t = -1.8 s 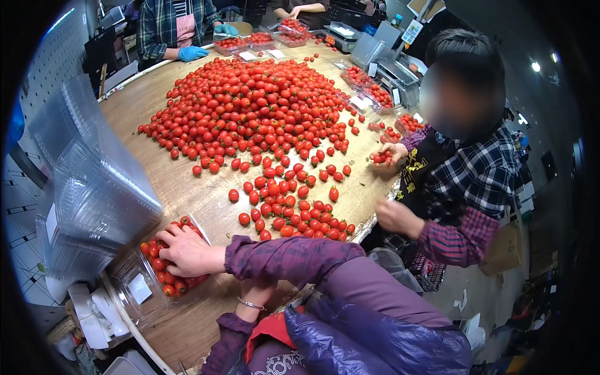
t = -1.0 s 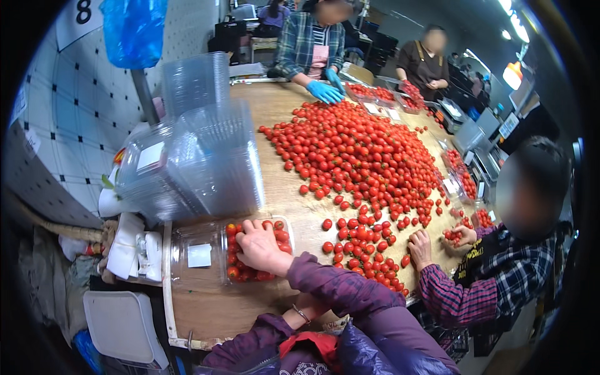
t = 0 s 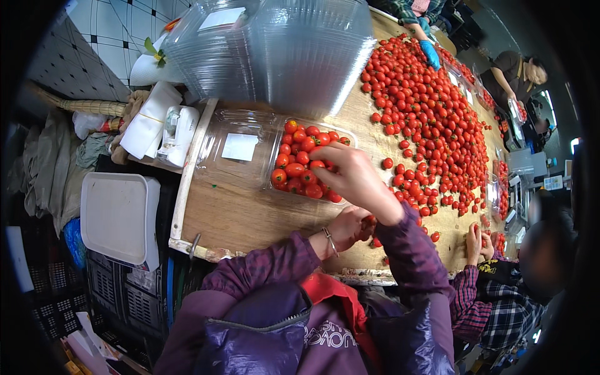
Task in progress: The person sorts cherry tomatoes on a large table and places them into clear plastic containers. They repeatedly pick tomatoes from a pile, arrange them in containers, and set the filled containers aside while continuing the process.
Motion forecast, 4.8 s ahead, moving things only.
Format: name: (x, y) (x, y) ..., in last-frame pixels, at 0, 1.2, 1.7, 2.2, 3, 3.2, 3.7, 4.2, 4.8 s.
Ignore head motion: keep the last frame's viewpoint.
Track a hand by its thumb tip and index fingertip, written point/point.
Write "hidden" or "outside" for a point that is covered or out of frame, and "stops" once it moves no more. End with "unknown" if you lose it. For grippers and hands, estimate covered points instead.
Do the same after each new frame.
red cherry tomato: hidden hidden (385, 120) (410, 146) hidden hidden hidden hidden hidden
left hand: (372, 207)/(375, 217) (370, 215)/(374, 219) (370, 225)/(375, 225) (368, 221)/(373, 214) (362, 207)/(373, 211) (360, 208)/(374, 217) (360, 215)/(372, 221) (364, 216)/(374, 223) (365, 219)/(369, 217)
right hand: (319, 169)/(317, 158) (324, 133)/(325, 130) (385, 121)/(389, 117) (409, 147)/(407, 142) (413, 149)/(412, 155) (412, 120)/(413, 118) (403, 108)/(405, 110) (435, 201)/(430, 200) (413, 312)/(414, 310)

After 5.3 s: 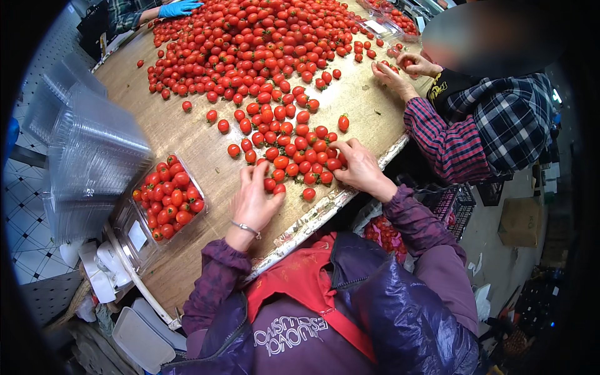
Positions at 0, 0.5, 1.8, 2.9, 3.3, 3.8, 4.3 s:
clear plastic clamshell container: (159, 208) (159, 208) (159, 208) (165, 222) (165, 226) (169, 218) (169, 218)
red cherry tomato: hidden hidden hidden hidden (182, 195) (188, 158) hidden
left hand: (280, 193)/(265, 164) (291, 192)/(278, 166) (168, 253)/(172, 245) (178, 248)/(180, 245) (192, 242)/(181, 238) (184, 242)/(178, 233) (183, 242)/(174, 229)
right hand: (338, 171)/(334, 146) (330, 157)/(330, 143) (266, 152)/(264, 148) (223, 193)/(228, 185) (183, 200)/(174, 187) (187, 162)/(193, 153) (221, 183)/(227, 176)

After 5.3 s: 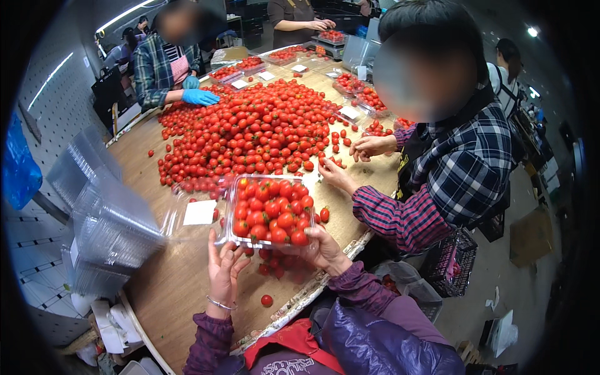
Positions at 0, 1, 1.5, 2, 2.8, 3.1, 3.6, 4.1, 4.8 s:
clear plastic clamshell container: (253, 212) (339, 101) (333, 101) (341, 101) stops
red cherry tomato: hidden hidden hidden (375, 125) (342, 106) (305, 124) (303, 186) (285, 217) (272, 239)
left hand: (228, 251)/(212, 231) (224, 280)/(209, 266) (226, 283)/(214, 271) (227, 286)/(220, 276) (235, 281)/(229, 271) (237, 274)/(233, 265) (237, 279)/(234, 269) stops
right hand: (306, 229)/(290, 212) (353, 110)/(350, 107) (348, 107)/(347, 115) (371, 127)/(380, 127) (338, 109)/(342, 105) (301, 129)/(307, 121) (297, 193)/(304, 178) (286, 225)/(282, 214) (280, 236)/(258, 232)

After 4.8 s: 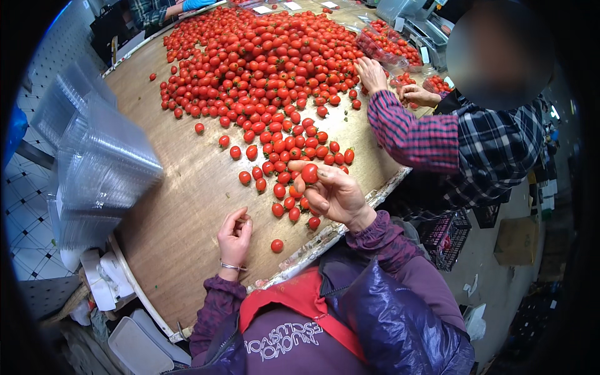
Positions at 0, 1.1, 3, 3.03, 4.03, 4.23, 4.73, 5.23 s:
clear plastic clamshell container: hidden hidden (205, 228) (205, 228) (178, 229) stops
red cherry tomato: (309, 173) (299, 178) (334, 165) (334, 166) hidden hidden hidden hidden
left hand: (248, 222)/(246, 210) (106, 191)/(95, 174) (230, 259)/(229, 253) (231, 260)/(230, 255) (197, 263)/(207, 267) (189, 256)/(202, 256) (253, 242)/(260, 243) (261, 244)/(268, 242)
right hand: (320, 170)/(292, 164) (301, 180)/(290, 173) (322, 170)/(333, 161) (322, 170)/(333, 160) (301, 170)/(302, 167) (279, 165)/(286, 161) (278, 158)/(278, 148) (320, 135)/(311, 129)

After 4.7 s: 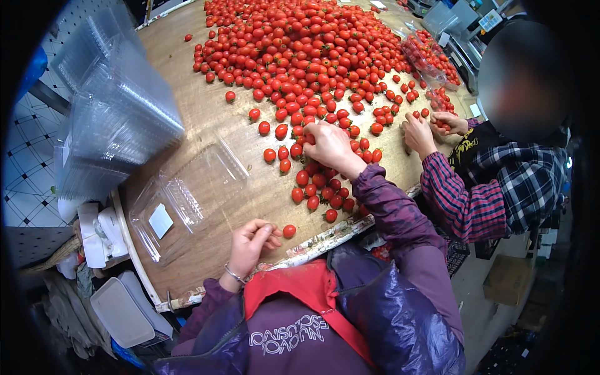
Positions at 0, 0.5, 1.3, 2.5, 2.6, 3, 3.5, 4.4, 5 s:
left hand: (266, 226)/(272, 229) (274, 230)/(281, 229) (264, 226)/(275, 226) (280, 166)/(284, 147) (277, 158)/(283, 141) (287, 156)/(289, 147) (317, 197)/(322, 174) (294, 170)/(291, 160) (314, 173)/(305, 171)
right hand: (308, 144)/(310, 133) (356, 129)/(349, 121) (373, 141)/(378, 122) (297, 154)/(295, 143) (294, 155)/(295, 145) (328, 147)/(323, 144) (342, 193)/(336, 195) (365, 205)/(364, 189) (360, 179)/(355, 172)

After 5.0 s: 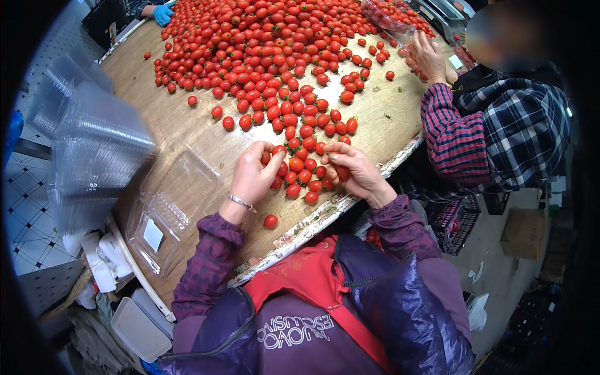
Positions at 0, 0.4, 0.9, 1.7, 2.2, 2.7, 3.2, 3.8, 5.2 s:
red cherry tomato: (342, 172) (317, 196) hidden hidden hidden hidden hidden hidden hidden
handful of cherry tomatoes: hidden hidden (291, 176) (291, 176) (291, 176) (288, 169) (286, 164) (203, 169) (169, 195)
left hand: (283, 158)/(274, 157) (307, 189)/(300, 174) (285, 211)/(286, 203) (277, 224)/(276, 211) (268, 192)/(261, 188) (281, 183)/(273, 157) (287, 180)/(282, 159) (209, 182)/(200, 168) (247, 115)/(213, 99)
right hand: (333, 153)/(326, 147) (309, 175)/(299, 174) (358, 217)/(356, 215) (316, 187)/(312, 171) (314, 167)/(314, 162) (298, 183)/(291, 153) (287, 165)/(286, 149) (201, 160)/(198, 156) (289, 102)/(292, 86)

